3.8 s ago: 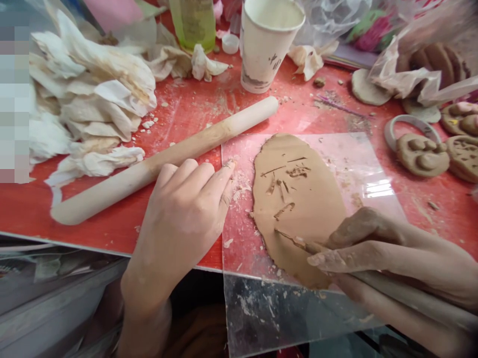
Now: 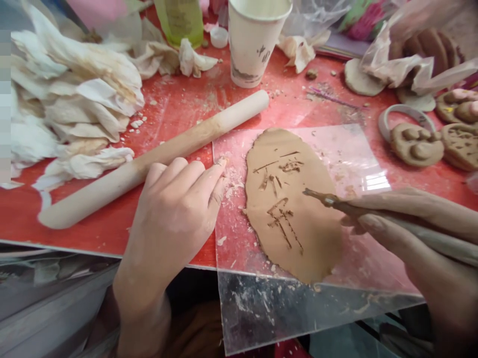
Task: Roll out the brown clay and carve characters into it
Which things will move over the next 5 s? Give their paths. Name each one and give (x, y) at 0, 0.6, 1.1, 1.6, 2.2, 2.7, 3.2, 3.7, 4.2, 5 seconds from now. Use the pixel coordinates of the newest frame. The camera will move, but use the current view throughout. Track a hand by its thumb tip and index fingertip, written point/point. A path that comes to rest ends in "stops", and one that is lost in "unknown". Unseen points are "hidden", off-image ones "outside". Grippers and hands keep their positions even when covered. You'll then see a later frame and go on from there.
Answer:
wooden rolling pin: (158, 159) (158, 159) (158, 159) (163, 157) (227, 143) (259, 216) (252, 206) (249, 192) (243, 177) (255, 198)
clay carving knife with wooden handle: (396, 225) (405, 217) (360, 281) (405, 210) (376, 196) (372, 166) stops
left hand: (225, 184)/(225, 165) (224, 183)/(225, 164) (223, 185)/(227, 164) (213, 180)/(217, 149) (201, 186)/(216, 133) (280, 257)/(279, 193) (269, 224)/(267, 166) (275, 209)/(258, 150) (282, 189)/(264, 133) (283, 229)/(279, 169)
right hand: (356, 212)/(347, 201) (360, 205)/(355, 199) (320, 248)/(314, 233) (393, 214)/(396, 180) (392, 217)/(420, 172) (332, 245)/(324, 158) (320, 220)/(309, 145) (317, 209)/(309, 130) (307, 182)/(310, 109) (319, 208)/(322, 133)

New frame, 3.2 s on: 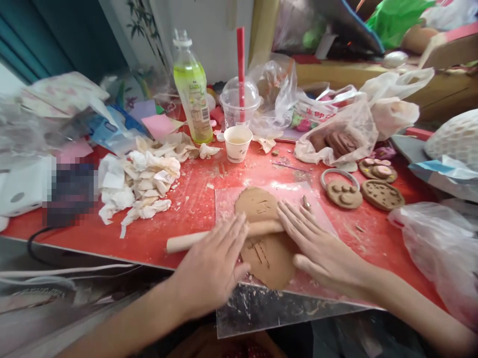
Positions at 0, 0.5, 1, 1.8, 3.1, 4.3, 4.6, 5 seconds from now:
wooden rolling pin: (236, 233) (235, 225) (232, 216) (239, 228) (242, 230) (251, 265) (250, 266) (246, 229)
left hand: (249, 246)/(246, 209) (251, 235)/(241, 200) (255, 223)/(244, 190) (255, 248)/(254, 211) (263, 220)/(255, 190) (257, 258)/(250, 218) (259, 266)/(251, 223) (256, 217)/(248, 185)
right hand: (276, 242)/(269, 197) (274, 235)/(268, 189) (269, 219)/(270, 177) (277, 235)/(276, 191) (276, 225)/(273, 191) (283, 268)/(280, 213) (283, 271)/(284, 214) (276, 206)/(281, 170)

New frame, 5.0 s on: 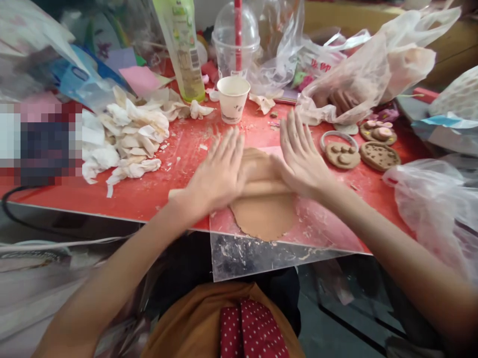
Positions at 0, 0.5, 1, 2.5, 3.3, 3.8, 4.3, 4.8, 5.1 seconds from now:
wooden rolling pin: (240, 190) (239, 176) (240, 168) (248, 213) (179, 166) stops
clay carving knife with wooden handle: (316, 182) (316, 182) (316, 182) (316, 182) (330, 169) (305, 140) (279, 149) (277, 164) (266, 171)
left hand: (252, 176)/(244, 145) (250, 141)/(241, 106) (243, 119)/(239, 85) (210, 222)/(218, 202) (253, 227)/(260, 198) (246, 227)/(247, 191) (215, 180)/(228, 156) (203, 174)/(216, 157) (231, 185)/(232, 173)
right hand: (272, 163)/(280, 128) (271, 130)/(287, 97) (262, 104)/(277, 72) (334, 176)/(327, 159) (336, 177)/(337, 175) (313, 150)/(311, 135) (278, 140)/(266, 156) (258, 167)/(264, 174) (249, 181)/(254, 182)

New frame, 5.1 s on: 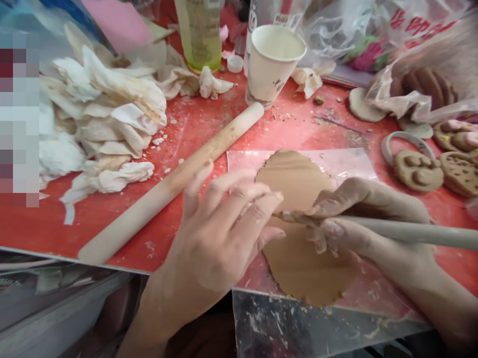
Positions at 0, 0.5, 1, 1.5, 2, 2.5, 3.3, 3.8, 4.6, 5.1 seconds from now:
clay carving knife with wooden handle: (381, 228) (389, 213) (375, 208) (365, 213) (359, 216) (356, 213) (354, 219) (352, 225) (349, 235) (349, 236)
left hand: (272, 219)/(275, 198) (258, 212)/(259, 217) (232, 195)/(244, 180) (239, 198)/(243, 190) (239, 198)/(242, 190) (237, 197)/(242, 192) (239, 196)/(242, 194) stops
right hand: (312, 222)/(320, 223) (354, 199)/(348, 204) (307, 195)/(312, 197) (307, 199)/(318, 207) (311, 201)/(326, 215) (315, 197)/(327, 214) (316, 206)/(328, 222) unknown

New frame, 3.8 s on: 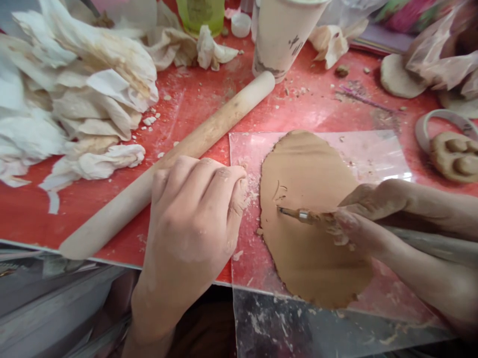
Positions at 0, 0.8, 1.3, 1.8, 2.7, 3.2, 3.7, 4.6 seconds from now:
wooden rolling pin: (172, 161) (172, 161) (172, 161) (172, 161) (172, 161) (172, 161) (244, 168) (275, 199)
clay carving knife with wooden handle: (386, 224) (383, 236) (381, 237) (384, 213) hidden hidden hidden (466, 203)
left hand: (240, 184)/(243, 184) (240, 183)/(243, 184) (240, 183)/(243, 186) (240, 185)/(244, 185) (241, 183)/(243, 184) (235, 183)/(241, 171) (234, 185)/(250, 148) (286, 237)/(276, 168)

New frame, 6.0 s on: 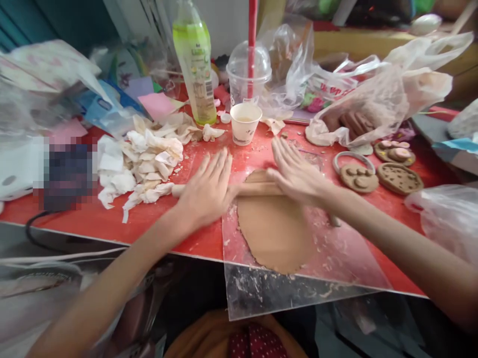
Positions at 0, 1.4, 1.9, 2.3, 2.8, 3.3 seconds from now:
wooden rolling pin: (245, 189) (244, 231) (195, 185) stops
clay carving knife with wooden handle: (329, 204) (329, 204) (362, 189) (307, 188) (289, 202) (287, 198)
left hand: (239, 198)/(228, 168) (212, 233)/(220, 213) (195, 208)/(196, 181) (209, 202)/(212, 180) (210, 206)/(209, 187) (210, 206)/(209, 189)
right hand: (268, 182)/(274, 149) (339, 186)/(352, 169) (358, 172)/(339, 163) (289, 164)/(267, 192) (260, 202)/(260, 199) (270, 192)/(267, 191)

